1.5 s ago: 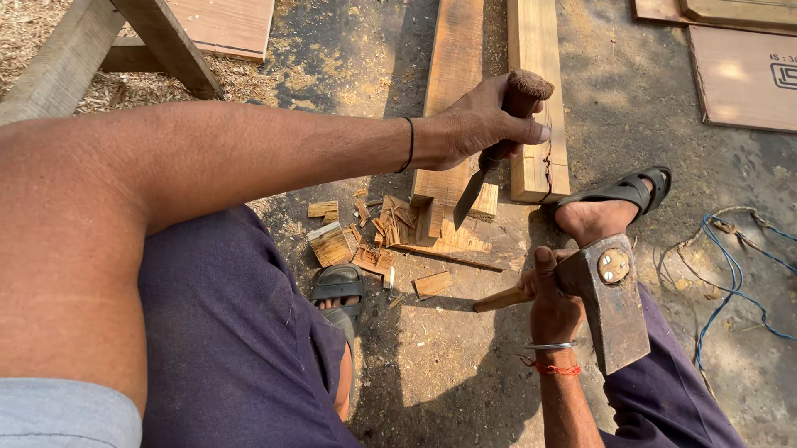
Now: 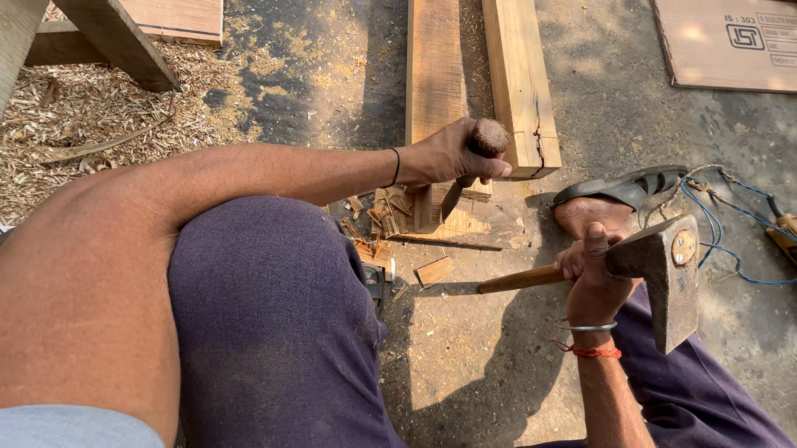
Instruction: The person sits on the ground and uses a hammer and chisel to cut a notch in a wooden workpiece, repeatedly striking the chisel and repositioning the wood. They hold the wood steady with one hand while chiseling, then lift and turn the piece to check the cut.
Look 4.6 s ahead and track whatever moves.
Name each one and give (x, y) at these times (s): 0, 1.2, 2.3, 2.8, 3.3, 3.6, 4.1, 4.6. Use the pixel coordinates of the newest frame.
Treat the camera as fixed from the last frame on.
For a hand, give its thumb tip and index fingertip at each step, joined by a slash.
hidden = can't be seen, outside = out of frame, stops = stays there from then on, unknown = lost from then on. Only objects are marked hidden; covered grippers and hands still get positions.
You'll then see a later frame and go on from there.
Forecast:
wooden-handled chisel: (471, 168) (484, 173) (465, 198) (491, 168) (486, 175) (486, 178) (488, 173) (494, 170)
adze-style hammer with wooden handle: (616, 264) (596, 199) (522, 222) (586, 286) (590, 276) (587, 273) (586, 273) (593, 249)
left hand: (512, 178)/(496, 170) (505, 201)/(495, 188) (479, 231)/(482, 220) (519, 189)/(515, 165) (514, 190)/(506, 174) (514, 194)/(505, 177) (516, 186)/(506, 173) (516, 192)/(510, 180)
right hand: (598, 229)/(593, 252) (579, 189)/(572, 221) (493, 228)/(508, 251) (548, 251)/(553, 275) (561, 240)/(563, 268) (556, 237)/(559, 265) (555, 237)/(557, 260) (539, 228)/(547, 251)

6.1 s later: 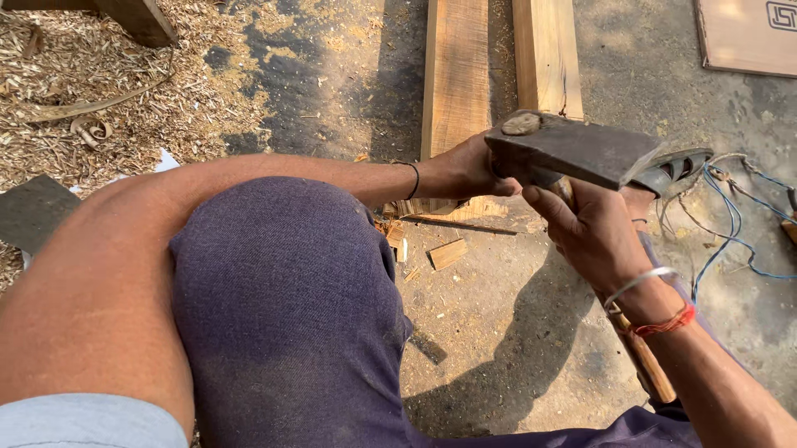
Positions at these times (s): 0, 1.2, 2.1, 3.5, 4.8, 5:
wooden-handled chisel: (496, 165) (491, 168) (480, 148) (514, 138) (497, 134) (504, 135)
adze-style hammer with wooden handle: (563, 189) (615, 174) (602, 265) (612, 257) (607, 146) (644, 199)
left hand: (530, 188)/(534, 156) (514, 198)/(509, 179) (510, 171)/(505, 152) (540, 150)/(533, 134) (523, 146)/(523, 128) (523, 151)/(520, 138)
right hand: (546, 190)/(564, 221) (605, 182)/(595, 230) (565, 231)/(567, 259) (583, 221)/(580, 254) (583, 149)/(591, 170) (698, 106)/(663, 166)

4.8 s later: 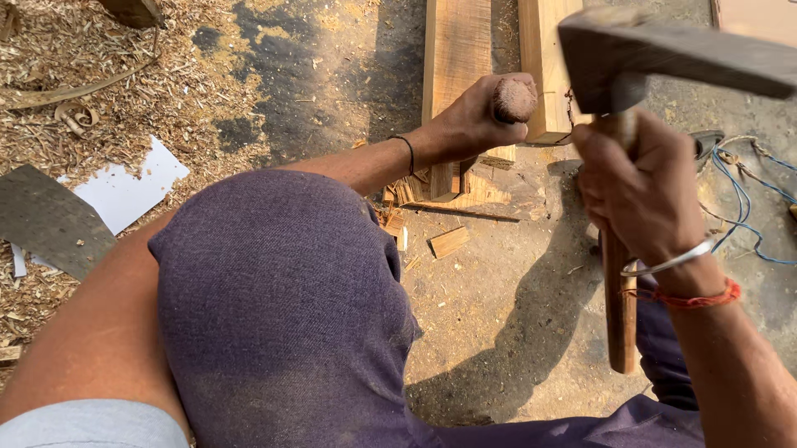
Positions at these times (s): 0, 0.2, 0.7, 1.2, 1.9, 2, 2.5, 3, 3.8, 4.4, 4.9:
wooden-handled chisel: (501, 118) (508, 119) (484, 136) (471, 141) (481, 128) (480, 127) (494, 122) (498, 126) (513, 128) (493, 126) (460, 175)
adze-style hammer with wooden handle: (616, 131) (656, 187) (640, 126) (592, 228) (617, 246) (617, 246) (616, 247) (615, 243) (634, 188) (599, 142) (530, 136)
left hand: (527, 131)/(528, 111) (526, 136)/(524, 122) (502, 157)/(511, 126) (497, 154)/(490, 140) (518, 137)/(510, 118) (517, 135)/(507, 120) (530, 138)/(517, 122) (534, 142)/(523, 125) (536, 142)/(528, 132) (524, 144)/(530, 113) (493, 154)/(501, 131)
right hand: (592, 134)/(599, 156) (719, 87)/(677, 152) (580, 130)/(590, 168) (533, 211)/(539, 229) (581, 214)/(582, 238) (582, 214)/(583, 239) (581, 213)/(582, 240) (578, 210)/(580, 235) (596, 179)/(595, 197) (552, 135)/(567, 165) (508, 151)/(521, 171)

